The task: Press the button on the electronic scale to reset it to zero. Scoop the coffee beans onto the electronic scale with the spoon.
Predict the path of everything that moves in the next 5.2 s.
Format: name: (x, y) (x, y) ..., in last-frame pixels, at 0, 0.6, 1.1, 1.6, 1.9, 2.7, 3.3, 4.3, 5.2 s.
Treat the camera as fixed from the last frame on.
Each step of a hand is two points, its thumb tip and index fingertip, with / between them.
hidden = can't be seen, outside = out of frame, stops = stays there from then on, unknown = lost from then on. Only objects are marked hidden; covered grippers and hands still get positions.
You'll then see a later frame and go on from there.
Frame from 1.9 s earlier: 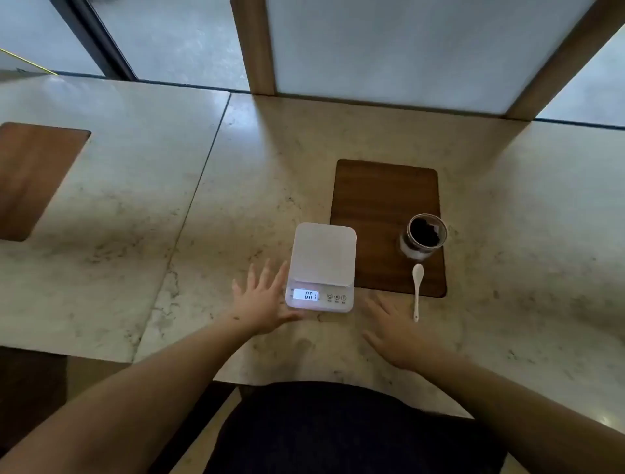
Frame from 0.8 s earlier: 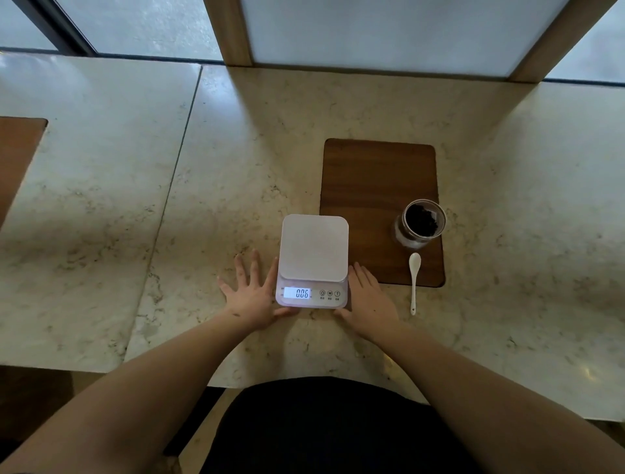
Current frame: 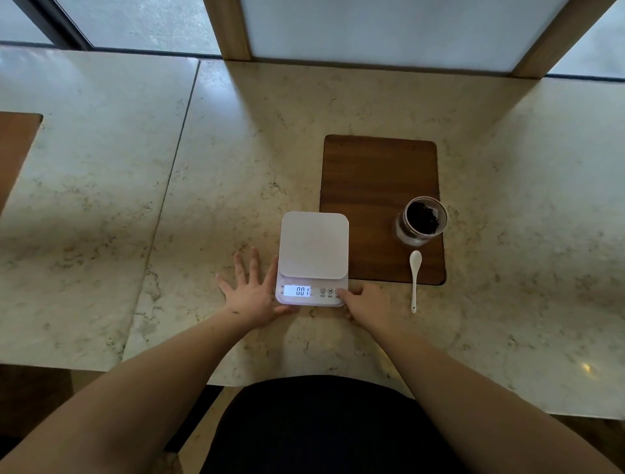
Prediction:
small white spoon: (415, 276) (415, 276) (415, 276) (415, 278) (415, 275) (391, 268) (445, 216) (431, 229) (430, 231)
right hand: (337, 288)/(344, 296) (339, 289)/(347, 293) (363, 318)/(370, 326) (407, 300)/(412, 302) (415, 290)/(421, 294) (392, 285)/(394, 294) (464, 232)/(462, 241) (453, 244)/(450, 247) (442, 239)/(431, 244)

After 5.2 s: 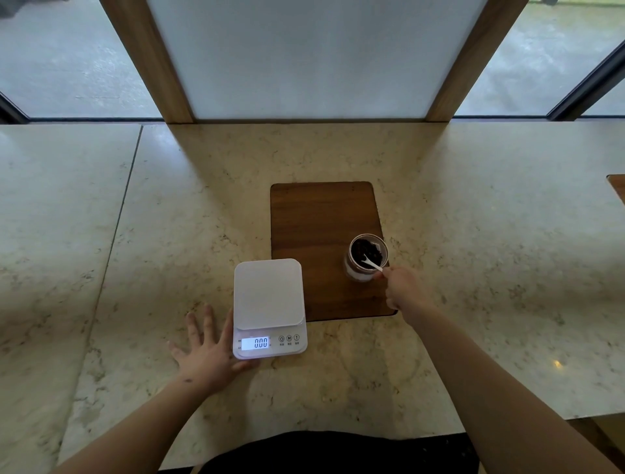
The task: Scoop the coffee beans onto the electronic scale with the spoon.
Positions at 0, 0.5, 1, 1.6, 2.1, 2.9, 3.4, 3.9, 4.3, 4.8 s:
small white spoon: (374, 265) (374, 264) (377, 262) (358, 251) (312, 275) (292, 288) (294, 290) (304, 285) (316, 304) (328, 289)
spoonful of coffee beans: hidden (362, 254) (364, 251) (343, 240) (296, 266) (277, 280) (274, 287) stops
right hand: (386, 271)/(376, 277) (391, 272)/(375, 280) (395, 272)/(381, 280) (379, 261)/(364, 270) (333, 281)/(318, 293) (312, 291)/(300, 304) (308, 296)/(305, 307) (317, 291)/(311, 299) (329, 321)/(319, 323) (338, 307)/(331, 313)

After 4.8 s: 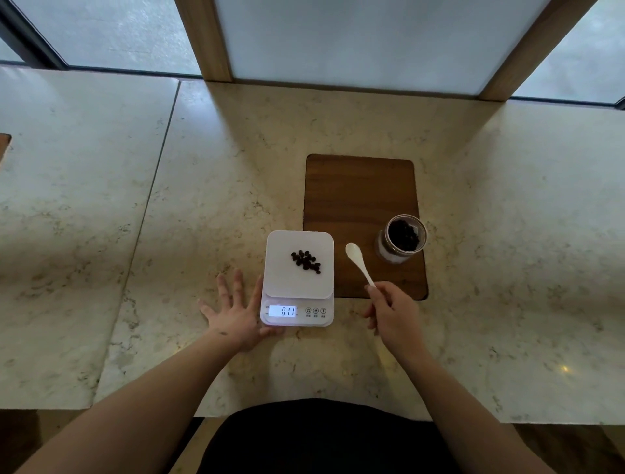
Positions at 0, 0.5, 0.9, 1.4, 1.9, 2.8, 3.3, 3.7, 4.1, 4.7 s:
small white spoon: (362, 267) (430, 237) (427, 239) (416, 243) (412, 248) (410, 247) (410, 247) (418, 233) (409, 245) (406, 247)
right hand: (372, 287)/(364, 291) (445, 250)/(438, 262) (441, 244)/(443, 264) (432, 248)/(433, 266) (425, 250)/(431, 268) (420, 253)/(411, 261) (421, 253)/(411, 261) (434, 239)/(429, 256) (420, 252)/(423, 265) (419, 255)/(410, 267)

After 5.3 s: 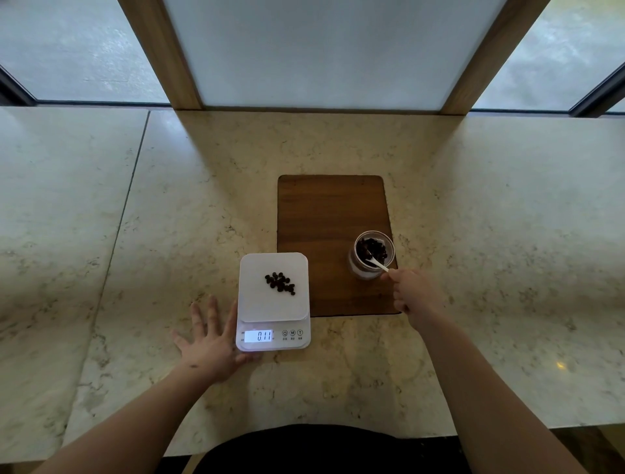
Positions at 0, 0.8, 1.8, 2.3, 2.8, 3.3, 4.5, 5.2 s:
small white spoon: (377, 263) (378, 263) (368, 256) (319, 274) (296, 285) (295, 281) (289, 283) (328, 297)
spoonful of coffee beans: (364, 253) (364, 252) (354, 245) (307, 265) (286, 278) (284, 276) (272, 281) (272, 280)
right hand: (393, 274)/(382, 280) (393, 274)/(382, 281) (387, 270)/(375, 279) (341, 284)/(330, 293) (319, 288)/(307, 302) (316, 284)/(306, 296) (308, 290)/(313, 304) (335, 317)/(335, 333)

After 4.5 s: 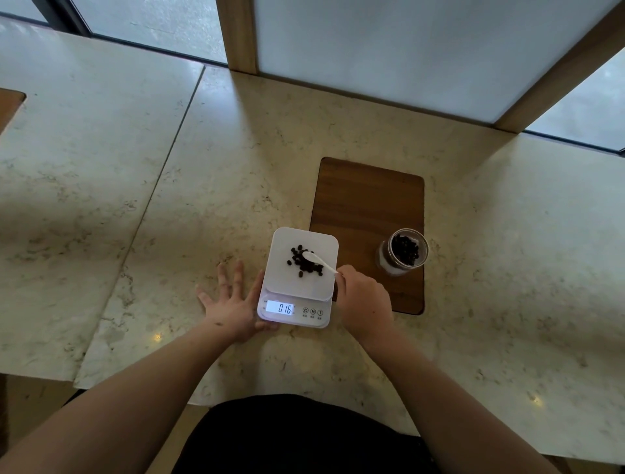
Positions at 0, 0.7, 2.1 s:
small white spoon: (323, 263) (358, 284) (392, 299)
right hand: (341, 273)/(342, 288) (362, 304)/(358, 320) (391, 319)/(394, 323)

